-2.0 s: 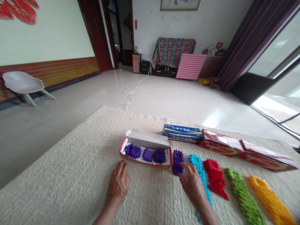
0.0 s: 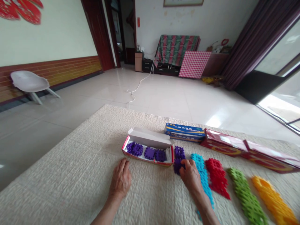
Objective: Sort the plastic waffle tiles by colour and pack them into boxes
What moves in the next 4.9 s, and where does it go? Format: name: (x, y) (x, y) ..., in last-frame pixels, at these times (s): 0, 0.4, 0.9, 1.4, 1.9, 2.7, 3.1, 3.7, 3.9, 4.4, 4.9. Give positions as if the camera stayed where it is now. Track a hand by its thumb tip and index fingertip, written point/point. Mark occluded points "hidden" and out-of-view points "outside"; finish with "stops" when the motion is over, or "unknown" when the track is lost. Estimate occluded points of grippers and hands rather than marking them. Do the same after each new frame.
purple four-pane waffle tile: (179, 167) (174, 180) (173, 185) (150, 151) stops
solid purple waffle tile: hidden (178, 165) (178, 165) (178, 165) (178, 165) (177, 167) (181, 162) (140, 148) stops
right hand: (184, 168)/(181, 163) (181, 178)/(178, 177) (175, 190)/(171, 180) (154, 154)/(149, 148) (184, 161)/(181, 158) (179, 173)/(175, 160) (180, 166)/(180, 155) (142, 151)/(142, 142) (158, 164)/(156, 162) (169, 191)/(167, 183) (169, 191)/(166, 184)

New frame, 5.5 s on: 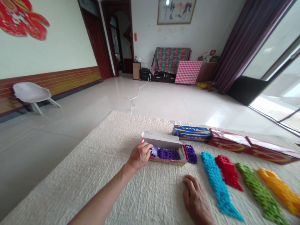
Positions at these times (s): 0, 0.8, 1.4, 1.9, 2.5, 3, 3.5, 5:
purple waffle tile: hidden hidden hidden hidden (196, 153) (196, 153) (195, 151) (152, 151)
left hand: (148, 151)/(153, 149) (151, 152)/(152, 150) (148, 153)/(152, 149) (159, 158)/(159, 157) (157, 159)/(160, 161) (171, 158)/(178, 155) (195, 159)/(196, 158) (150, 153)/(155, 149)
right hand: (187, 188)/(183, 181) (187, 188)/(184, 180) (187, 188)/(183, 181) (190, 190)/(183, 183) (191, 190)/(184, 184) (192, 188)/(183, 181) (195, 201)/(184, 188) (193, 198)/(185, 188)

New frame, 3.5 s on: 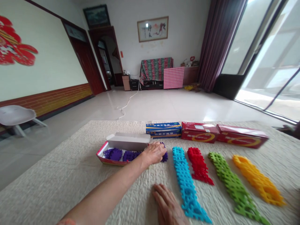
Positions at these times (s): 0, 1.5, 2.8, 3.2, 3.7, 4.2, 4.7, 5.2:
purple waffle tile: (162, 148) (116, 154) (115, 156) (115, 156) hidden hidden hidden hidden
purple waffle tile: hidden (162, 155) hidden (164, 157) (125, 155) (125, 156) hidden hidden
left hand: (161, 156)/(163, 155) (111, 157)/(120, 152) unknown
right hand: (163, 207)/(151, 193) (162, 203)/(152, 193) (157, 201)/(148, 187) (160, 200)/(148, 187) (159, 199)/(149, 189) (159, 199)/(149, 190) (160, 197)/(151, 189) (165, 189)/(156, 175)

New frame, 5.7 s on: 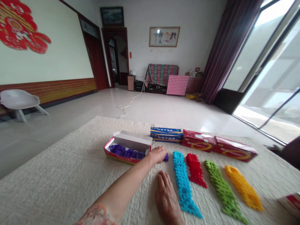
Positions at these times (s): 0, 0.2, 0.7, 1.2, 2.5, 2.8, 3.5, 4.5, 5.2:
open red cardboard box: (128, 151) (128, 151) (128, 151) (128, 151) (121, 151) stops
purple waffle tile: (165, 156) (165, 156) (147, 147) (137, 153) hidden hidden hidden hidden hidden
purple frame waffle tile: hidden hidden (163, 155) (163, 155) (163, 155) (163, 155) (163, 156) (109, 148) (103, 147)
left hand: (161, 158)/(165, 158) (161, 158)/(164, 157) (144, 153)/(148, 148) (136, 158)/(141, 148) (123, 154)/(126, 157) unknown

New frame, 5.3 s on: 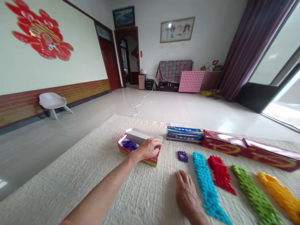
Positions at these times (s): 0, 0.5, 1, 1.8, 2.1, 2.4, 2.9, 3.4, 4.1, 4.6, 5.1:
open red cardboard box: (140, 149) (140, 149) (140, 149) (140, 149) (140, 149) (140, 149) (140, 149) (140, 149) (142, 152) (157, 189) (163, 195)
purple frame waffle tile: (183, 156) (183, 157) (182, 156) (146, 152) (147, 152) (147, 152) hidden hidden hidden hidden hidden
purple frame waffle tile: hidden hidden (182, 158) (182, 158) (182, 158) (182, 158) (168, 151) (157, 145) (148, 155) (148, 155) hidden
left hand: (156, 150)/(162, 148) (183, 161)/(182, 156) (179, 159)/(182, 155) (143, 149)/(149, 145) (142, 156)/(146, 154) (128, 162)/(133, 157) (123, 161)/(125, 155) (123, 161)/(125, 155) (120, 161)/(124, 154) (119, 159)/(122, 156) (148, 195)/(152, 196)
right hand: (182, 185)/(176, 174) (171, 184)/(172, 174) (171, 183)/(172, 174) (172, 183)/(172, 174) (172, 184)/(172, 174) (172, 182)/(172, 172) (182, 161)/(177, 155) (158, 148)/(156, 141) (153, 160)/(150, 164) (181, 214)/(177, 220) (169, 199)/(165, 197)

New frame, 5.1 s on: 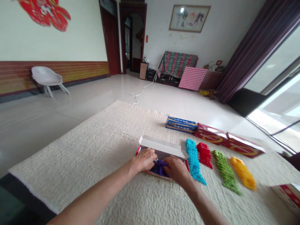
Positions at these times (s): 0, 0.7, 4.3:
left hand: (152, 162)/(155, 163) (148, 158)/(149, 159) (142, 145)/(142, 140)

